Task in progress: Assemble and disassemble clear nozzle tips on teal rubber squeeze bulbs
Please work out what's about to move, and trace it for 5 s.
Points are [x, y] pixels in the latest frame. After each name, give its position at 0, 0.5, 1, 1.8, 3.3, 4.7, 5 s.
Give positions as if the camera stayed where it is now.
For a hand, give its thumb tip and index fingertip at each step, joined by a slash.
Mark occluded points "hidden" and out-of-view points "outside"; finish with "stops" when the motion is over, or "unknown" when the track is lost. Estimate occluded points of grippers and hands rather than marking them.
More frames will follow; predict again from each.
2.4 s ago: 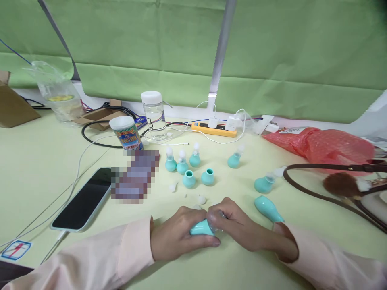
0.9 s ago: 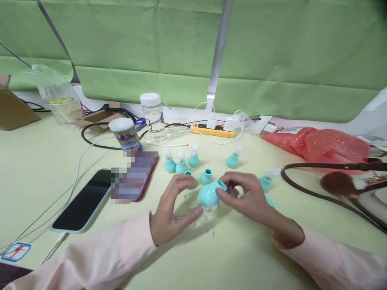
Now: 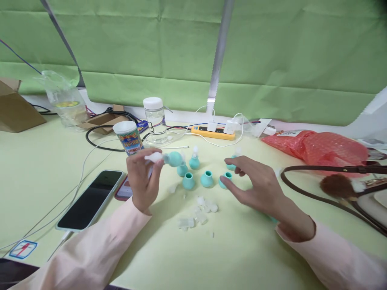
teal rubber squeeze bulb: [174, 159] [220, 209] [228, 199] [216, 209] [216, 211] [216, 208] [224, 201]
clear plastic nozzle: [163, 158] [203, 199] [215, 186] [201, 192] [200, 201] [199, 198] [206, 187]
white silicone cone tip: [154, 157] [194, 193] hidden hidden hidden hidden hidden
left hand: [163, 164]/[155, 156] [193, 187]/[193, 193] [196, 192]/[193, 198] [200, 200]/[199, 202] [195, 202]/[194, 206] [192, 196]/[192, 201] [196, 200]/[196, 200]
right hand: [225, 181]/[225, 165] [210, 211]/[204, 208] [217, 193]/[215, 200] [207, 200]/[214, 202] [207, 213]/[209, 205] [209, 207]/[208, 201] [211, 192]/[219, 194]

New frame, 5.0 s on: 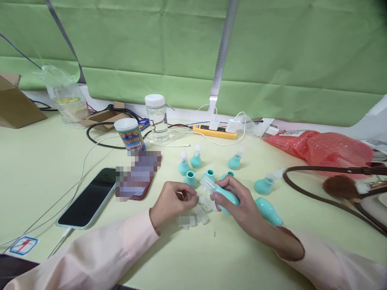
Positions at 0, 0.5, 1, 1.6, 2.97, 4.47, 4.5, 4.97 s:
teal rubber squeeze bulb: [228, 200] [220, 214] [216, 227] [258, 180] [245, 175] stops
teal rubber squeeze bulb: [264, 186] [264, 186] [264, 186] hidden [224, 222] [194, 225] stops
clear plastic nozzle: [209, 185] [199, 198] [195, 220] hidden [188, 220] stops
clear plastic nozzle: [274, 176] [274, 176] [274, 176] hidden [249, 212] [203, 199] stops
white silicone cone tip: [279, 173] [279, 173] [279, 173] hidden [265, 211] hidden hidden hidden
left hand: [197, 199]/[197, 199] [193, 192]/[197, 197] [204, 203]/[187, 224] [201, 206]/[194, 203] [215, 248]/[211, 196] [203, 198]/[203, 207] stops
right hand: [214, 191]/[221, 193] [207, 198]/[212, 205] [204, 230]/[211, 226] [254, 179]/[254, 173] [255, 227]/[258, 218] [212, 209]/[208, 207] [212, 209]/[208, 208] [213, 206]/[208, 202]

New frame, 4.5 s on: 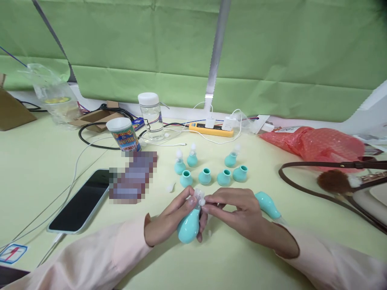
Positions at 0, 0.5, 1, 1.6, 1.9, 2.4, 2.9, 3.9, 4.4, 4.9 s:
teal rubber squeeze bulb: [189, 226] [190, 226] [192, 228] [192, 230] [188, 220] [178, 208] [192, 230] [177, 198] [203, 215] [269, 167]
clear plastic nozzle: [198, 199] [197, 198] [198, 198] [200, 201] [191, 194] [190, 189] [209, 227] [225, 219] stops
left hand: [198, 198]/[199, 207] [197, 198]/[199, 207] [199, 202]/[199, 210] [203, 207]/[201, 213] [194, 193]/[194, 204] [197, 197]/[192, 203] [209, 237]/[202, 240] [185, 194]/[188, 192] [210, 233]/[192, 214] [184, 188]/[190, 176]
right hand: [207, 209]/[203, 208] [208, 206]/[202, 202] [212, 208]/[205, 209] [211, 208]/[210, 212] [212, 213]/[214, 221] [214, 210]/[220, 224] [199, 230]/[216, 238] [223, 222]/[229, 219] [202, 230]/[198, 210] [269, 170]/[268, 165]

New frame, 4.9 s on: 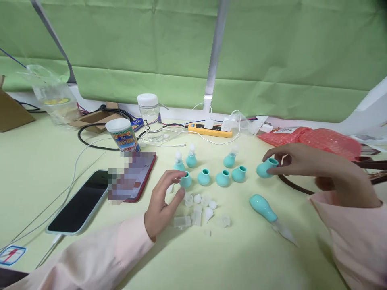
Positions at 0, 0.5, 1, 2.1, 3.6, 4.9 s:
teal rubber squeeze bulb: [267, 168] [257, 174] stops
teal rubber squeeze bulb: [262, 207] [262, 207] [263, 208] [220, 209] [224, 196] hidden
clear plastic nozzle: [281, 228] [281, 228] [280, 224] [196, 217] [200, 199] [211, 191]
white silicone cone tip: [291, 238] [291, 238] hidden hidden [188, 203] [192, 195]
left hand: [183, 189]/[188, 176] [185, 195]/[192, 185] [184, 197]/[192, 193] [204, 219]/[203, 228] [200, 207]/[193, 198] [193, 200]/[196, 188]
right hand: [267, 171]/[266, 165] [269, 186]/[278, 184] [260, 204]/[253, 194] [215, 224]/[211, 214] [232, 193]/[228, 192] [209, 199]/[202, 189]

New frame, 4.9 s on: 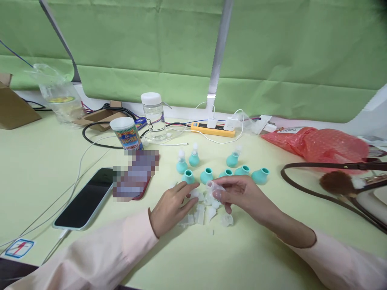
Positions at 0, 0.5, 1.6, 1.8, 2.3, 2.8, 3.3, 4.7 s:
clear plastic nozzle: [215, 189] [210, 203] [208, 206] [207, 207] [238, 183] [238, 185] [238, 187] hidden
left hand: [196, 199]/[199, 187] [201, 209]/[204, 197] [197, 212]/[204, 213] [200, 213]/[204, 216] [188, 195]/[190, 199] [185, 195]/[190, 197] [190, 199]/[194, 188] [189, 193]/[195, 187]
right hand: [213, 197]/[206, 188] [208, 197]/[204, 205] [206, 200]/[210, 210] [206, 202]/[210, 211] [236, 189]/[235, 186] unknown

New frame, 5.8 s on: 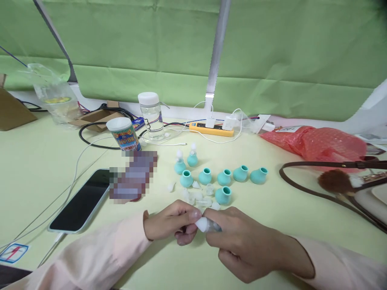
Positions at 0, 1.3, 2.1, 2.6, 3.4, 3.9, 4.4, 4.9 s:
teal rubber squeeze bulb: [215, 227] [220, 231] [216, 226] [216, 221] [214, 222] [216, 223] [214, 222] [215, 218]
clear plastic nozzle: [206, 225] [203, 205] [201, 202] [203, 203] [202, 204] [202, 205] [203, 202] [203, 199]
left hand: [201, 209]/[187, 231] [197, 207]/[207, 201] [194, 210]/[198, 210] [198, 213]/[202, 212] [194, 215]/[202, 214] [201, 216]/[200, 206] [199, 212]/[198, 208] [201, 210]/[201, 211]
right hand: [224, 247]/[221, 253] [203, 217]/[201, 209] [207, 220]/[209, 206] [209, 218]/[211, 210] [207, 219]/[209, 209] [208, 219]/[211, 212] [207, 217]/[211, 213] [208, 212]/[210, 210]

